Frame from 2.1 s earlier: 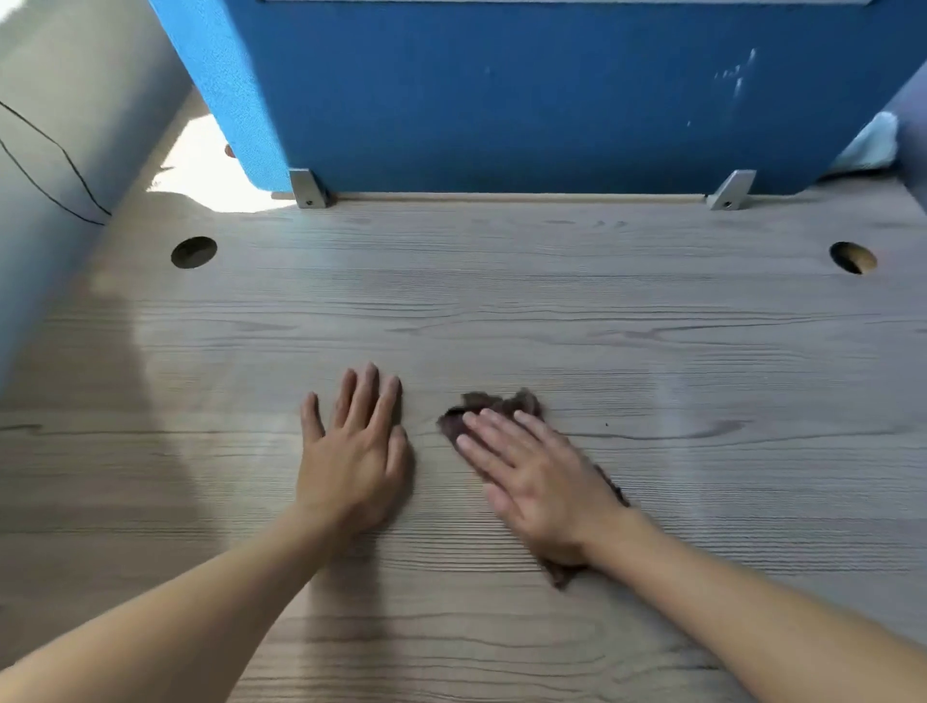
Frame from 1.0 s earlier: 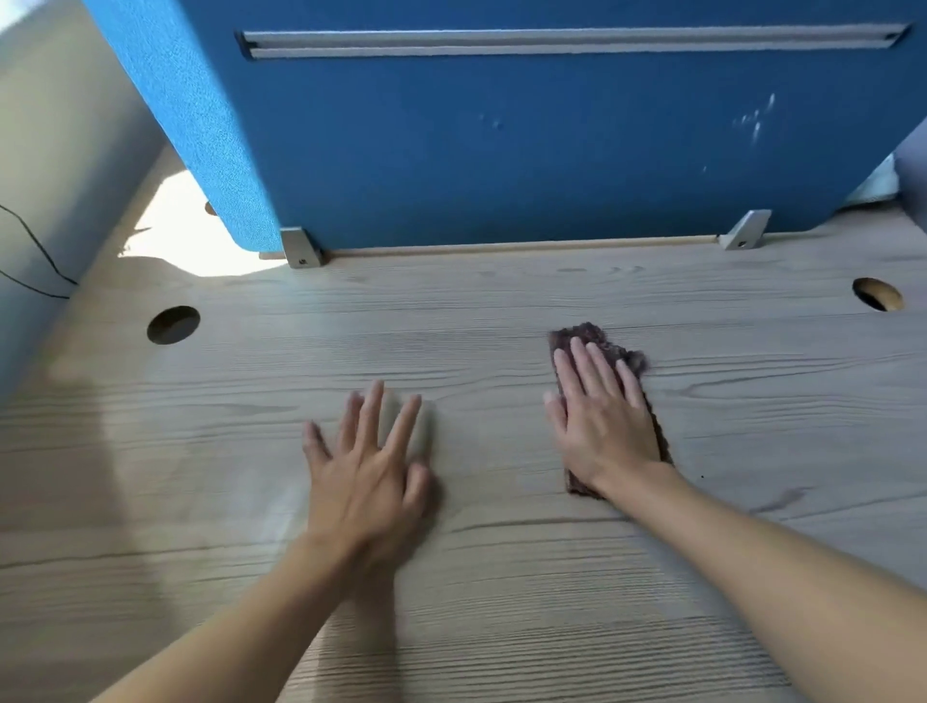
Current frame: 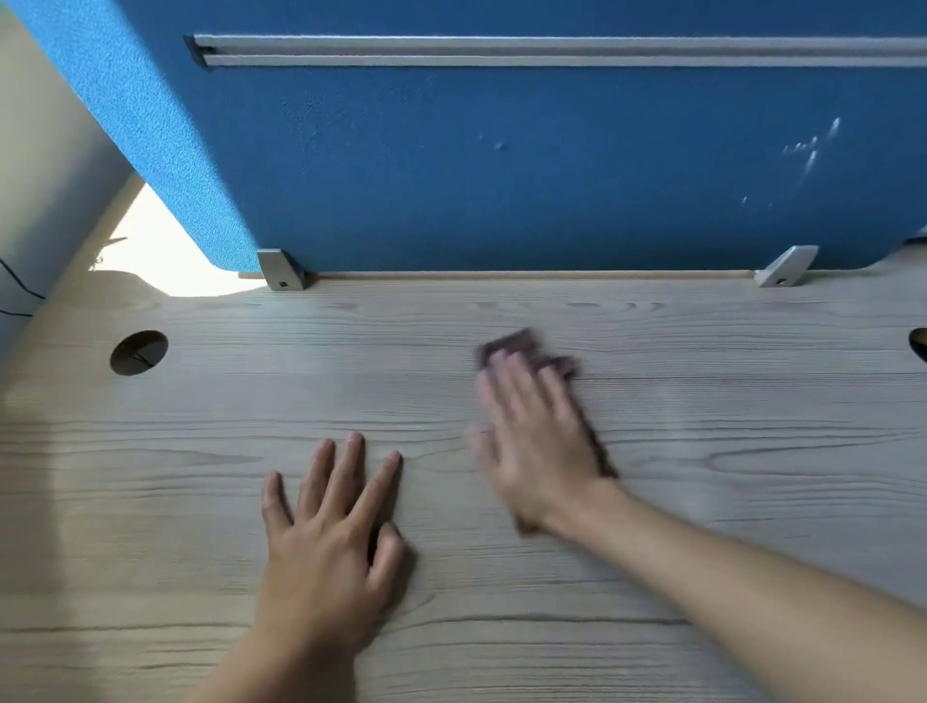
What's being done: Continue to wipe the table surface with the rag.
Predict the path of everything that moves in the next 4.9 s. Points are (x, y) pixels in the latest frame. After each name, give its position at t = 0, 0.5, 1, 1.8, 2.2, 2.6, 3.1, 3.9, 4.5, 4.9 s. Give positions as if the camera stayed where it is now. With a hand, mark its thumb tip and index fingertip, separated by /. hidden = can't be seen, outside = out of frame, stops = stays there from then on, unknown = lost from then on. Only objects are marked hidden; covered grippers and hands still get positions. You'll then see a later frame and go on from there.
dark brown rag: (542, 425) (512, 394) (431, 378) (483, 410) (541, 414) (545, 457) (490, 572) (584, 654) outside outside
left hand: (390, 537)/(391, 468) (391, 540)/(393, 467) (392, 544)/(394, 469) (376, 512)/(367, 457) (370, 504)/(361, 453) (361, 502)/(354, 450) outside/(304, 563) outside/(285, 548) outside outside
right hand: (474, 426)/(490, 371) (451, 393)/(462, 339) (369, 384)/(371, 337) (418, 405)/(438, 355) (472, 406)/(497, 357) (492, 449)/(507, 395) (415, 583)/(439, 499) (518, 664)/(533, 568) outside outside/(605, 656)

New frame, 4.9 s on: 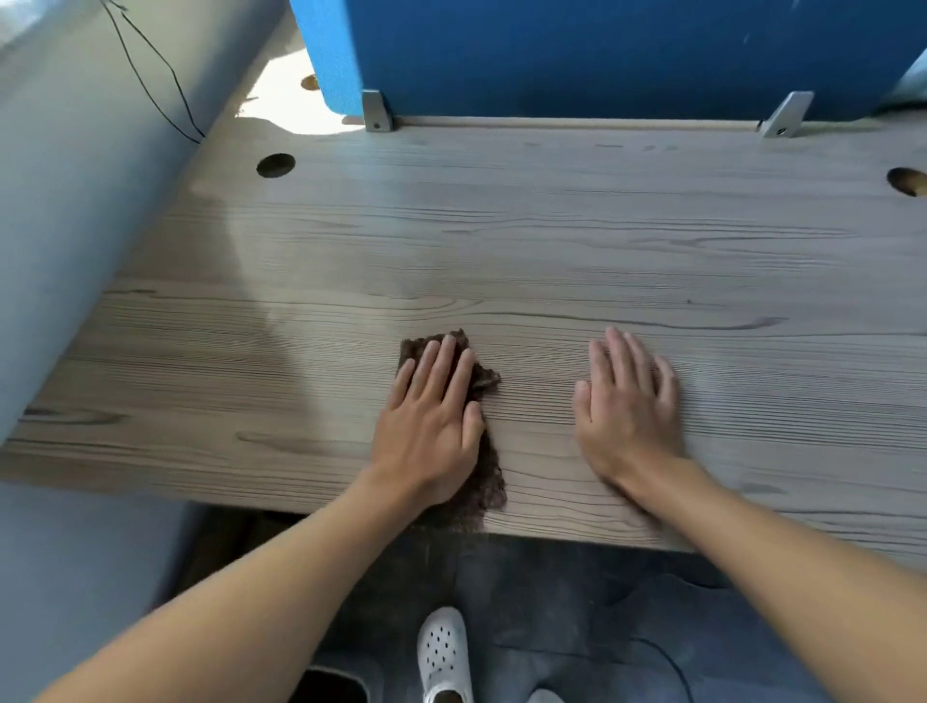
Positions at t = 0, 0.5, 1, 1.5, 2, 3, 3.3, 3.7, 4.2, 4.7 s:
dark brown rag: (450, 426) (409, 367) (418, 340) (432, 320) (462, 307) (494, 277) (452, 208) (454, 183) (485, 190) (470, 200)
left hand: (471, 402)/(460, 347) (423, 344)/(422, 296) (441, 325)/(436, 280) (455, 307)/(455, 264) (485, 297)/(489, 254) (511, 281)/(526, 240) (475, 196)/(468, 165) (472, 168)/(467, 143) (511, 178)/(510, 150) (486, 191)/(497, 162)
right hand: (583, 383)/(598, 342) (561, 337)/(567, 299) (558, 342)/(566, 317) (549, 284)/(561, 254) (550, 281)/(562, 255) (559, 246)/(570, 224) (542, 195)/(550, 181) stops

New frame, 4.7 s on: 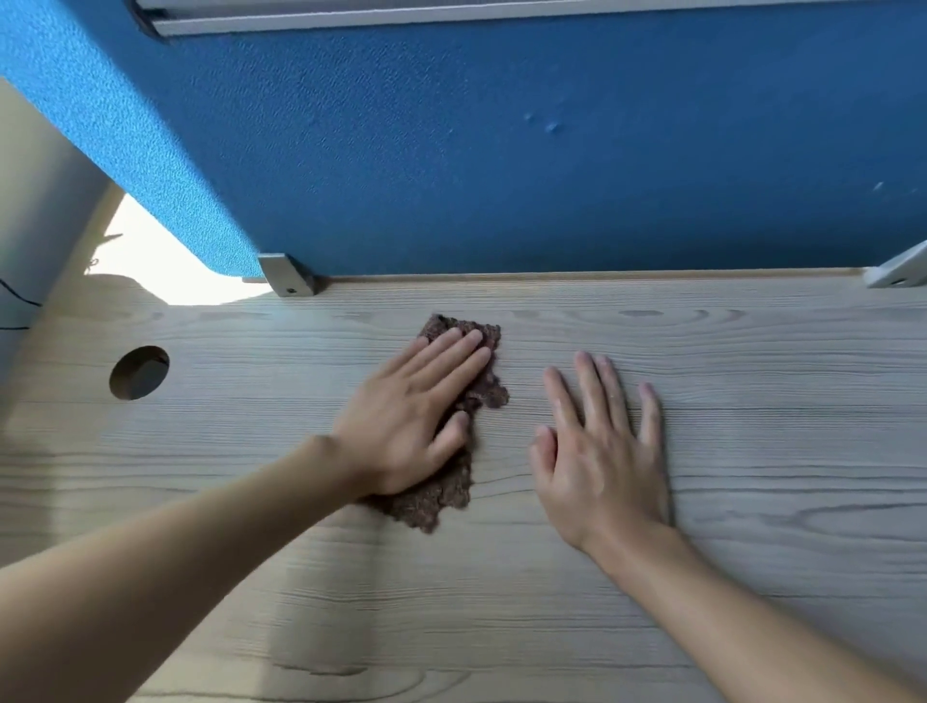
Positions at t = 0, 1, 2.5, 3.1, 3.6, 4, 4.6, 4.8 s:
dark brown rag: (437, 422) (348, 368) (380, 671) outside outside outside outside outside
left hand: (462, 411)/(474, 347) (360, 334)/(348, 286) (408, 664)/(410, 562) outside/(385, 627) outside/(296, 613) outside outside outside
right hand: (546, 429)/(560, 377) (496, 473)/(510, 414) (471, 598)/(474, 513) (469, 598)/(472, 510) outside/(424, 628) outside/(425, 627) outside outside

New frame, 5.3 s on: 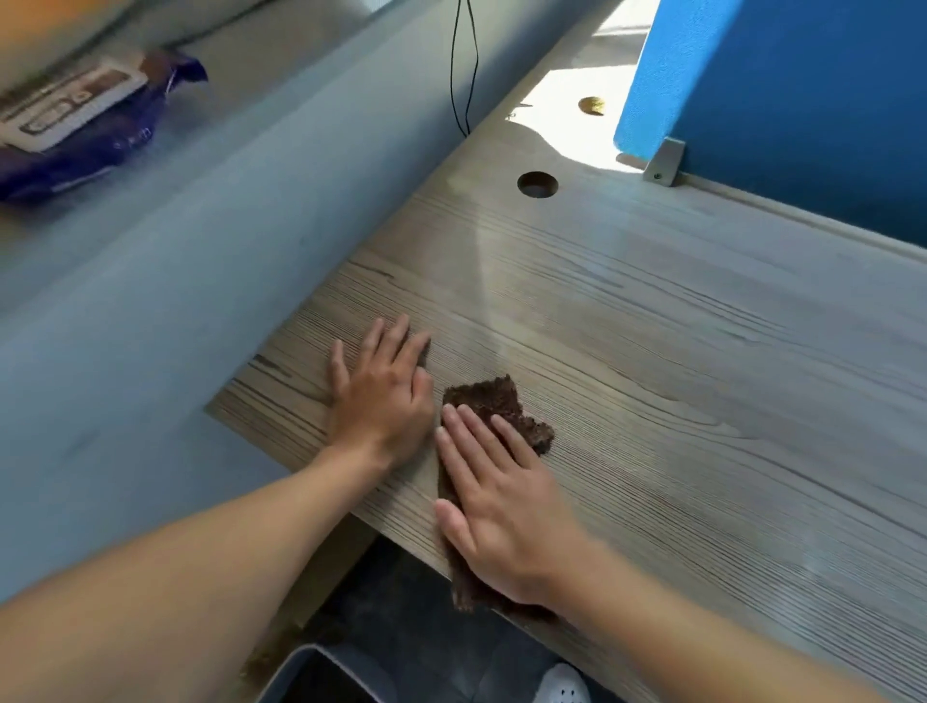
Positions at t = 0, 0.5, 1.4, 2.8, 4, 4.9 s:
dark brown rag: (497, 490) (514, 437) (531, 369) (574, 253) (561, 229) (530, 302)
left hand: (422, 367)/(427, 328) (424, 370)/(427, 331) (460, 312)/(450, 279) (496, 257)/(490, 233) (570, 245)/(571, 215) (548, 300)/(563, 261)
right hand: (436, 502)/(441, 435) (477, 436)/(468, 384) (485, 372)/(489, 319) (540, 242)/(546, 210) (619, 236)/(629, 213) (620, 239)/(629, 218)

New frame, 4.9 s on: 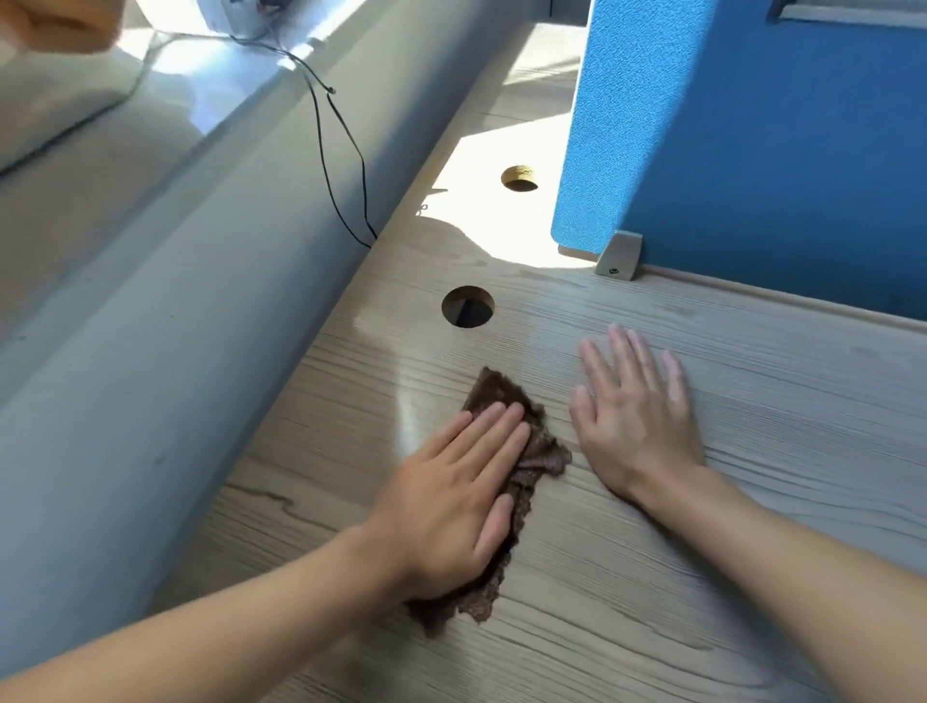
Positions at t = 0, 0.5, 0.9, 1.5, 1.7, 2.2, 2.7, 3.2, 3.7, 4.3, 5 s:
dark brown rag: (482, 497) (445, 522) (436, 545) (384, 626) (337, 568) outside outside outside (268, 701) (296, 601) (363, 365)
left hand: (506, 494)/(517, 423) (464, 524)/(481, 449) (456, 543)/(454, 461) (395, 620)/(411, 526) (356, 553)/(327, 476) (332, 702)/(304, 599) outside/(220, 695) outside/(206, 670) (295, 678)/(282, 577) (323, 578)/(315, 492) (372, 339)/(363, 290)
right hand: (584, 382)/(589, 335) (524, 474)/(528, 416) (523, 471)/(524, 407) (483, 559)/(486, 484) (483, 563)/(486, 484) (486, 566)/(486, 487) (478, 561)/(495, 504) (461, 550)/(477, 488) (460, 550)/(478, 491) (461, 558)/(479, 503) (451, 387)/(462, 353)

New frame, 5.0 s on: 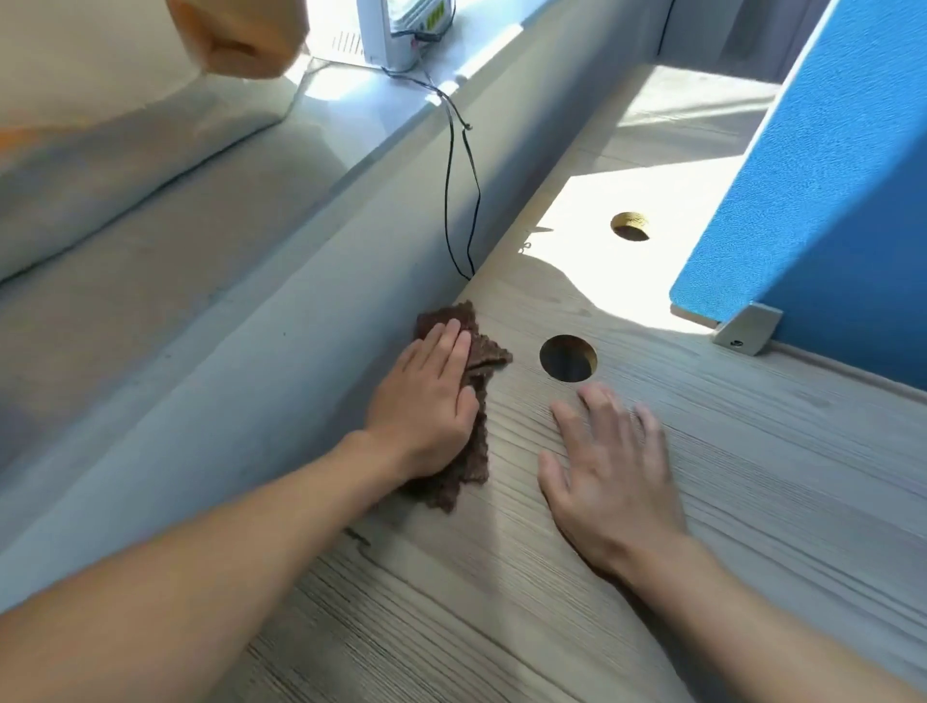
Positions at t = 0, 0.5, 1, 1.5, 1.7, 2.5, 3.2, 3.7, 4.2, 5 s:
dark brown rag: (450, 404) (500, 389) (498, 352) (463, 384) (400, 470) outside outside hidden hidden hidden
left hand: (467, 381)/(460, 325) (525, 372)/(529, 320) (517, 330)/(516, 284) (466, 355)/(429, 315) (400, 436)/(363, 401) outside outside outside unknown
right hand: (547, 448)/(557, 409) (544, 459)/(560, 415) (544, 461)/(558, 414) (547, 449)/(552, 395) (553, 448)/(558, 395) outside outside unknown

